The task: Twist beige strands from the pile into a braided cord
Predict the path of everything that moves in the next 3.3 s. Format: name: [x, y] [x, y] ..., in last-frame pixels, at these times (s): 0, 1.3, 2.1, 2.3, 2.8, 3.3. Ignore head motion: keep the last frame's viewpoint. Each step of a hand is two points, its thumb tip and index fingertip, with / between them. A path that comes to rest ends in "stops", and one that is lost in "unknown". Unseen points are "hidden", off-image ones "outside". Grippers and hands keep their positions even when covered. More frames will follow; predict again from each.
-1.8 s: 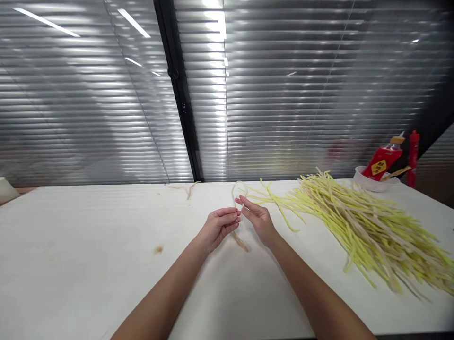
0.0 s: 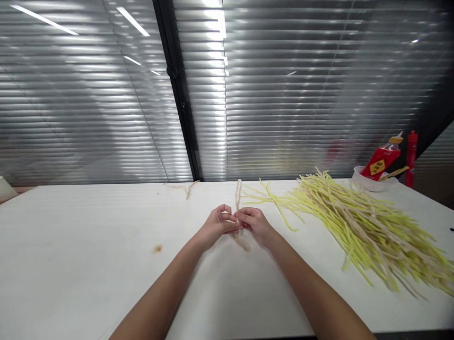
beige pipe cleaner strand: [238, 198] [231, 208] [239, 216] [238, 215] [240, 217] [242, 217]
left hand: [239, 225]/[231, 215] [233, 212]/[233, 216] [238, 221]/[237, 227] [238, 218]/[237, 225] [240, 220]/[239, 228] [240, 221]/[239, 229]
right hand: [237, 215]/[236, 218] [234, 216]/[233, 212] [237, 214]/[242, 222] [239, 209]/[237, 212] [244, 205]/[239, 210] [246, 203]/[241, 207]

